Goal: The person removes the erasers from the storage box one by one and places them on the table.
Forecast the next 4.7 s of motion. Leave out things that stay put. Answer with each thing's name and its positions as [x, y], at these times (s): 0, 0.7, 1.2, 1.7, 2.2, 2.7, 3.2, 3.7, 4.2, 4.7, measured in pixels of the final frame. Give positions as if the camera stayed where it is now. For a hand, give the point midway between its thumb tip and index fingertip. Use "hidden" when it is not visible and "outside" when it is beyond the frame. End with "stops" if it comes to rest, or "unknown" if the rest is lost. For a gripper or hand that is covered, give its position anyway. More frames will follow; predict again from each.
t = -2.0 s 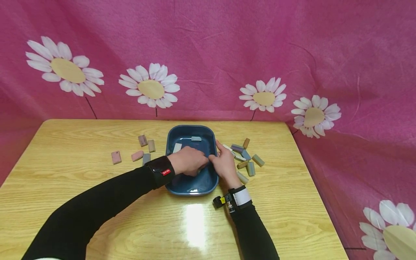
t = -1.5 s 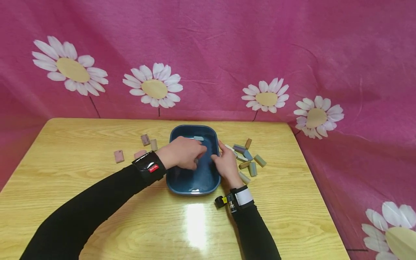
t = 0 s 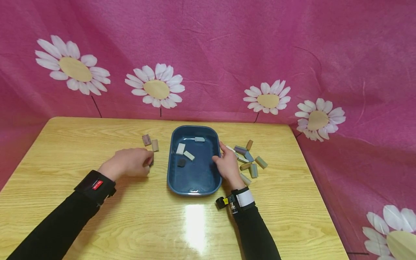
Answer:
left hand: [152, 165] [153, 161] [182, 145] [198, 153] [200, 157] [199, 158] [185, 149] [157, 153] [149, 160] [156, 155]

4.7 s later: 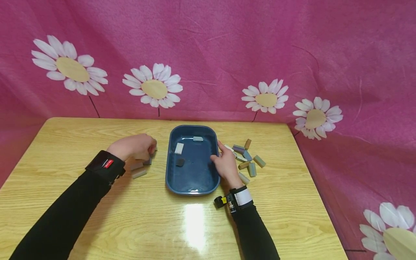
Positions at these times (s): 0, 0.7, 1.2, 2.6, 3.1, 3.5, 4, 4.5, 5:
left hand: [154, 155] [191, 143] [195, 146] [191, 149] [171, 149] [157, 160] [155, 163] [165, 147] [189, 151]

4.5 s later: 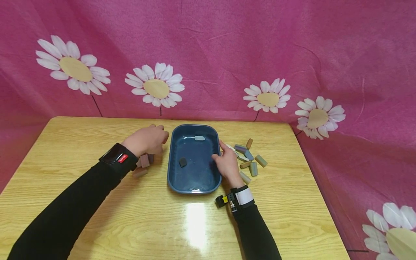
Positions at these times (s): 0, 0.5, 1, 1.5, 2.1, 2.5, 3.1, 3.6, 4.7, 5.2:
black eraser: [183, 162] [183, 162] hidden hidden hidden hidden [157, 161] [158, 170] hidden hidden
left hand: [166, 147] [191, 150] [192, 164] [190, 165] [188, 165] [180, 161] [162, 164] [161, 170] [207, 144] [204, 151]

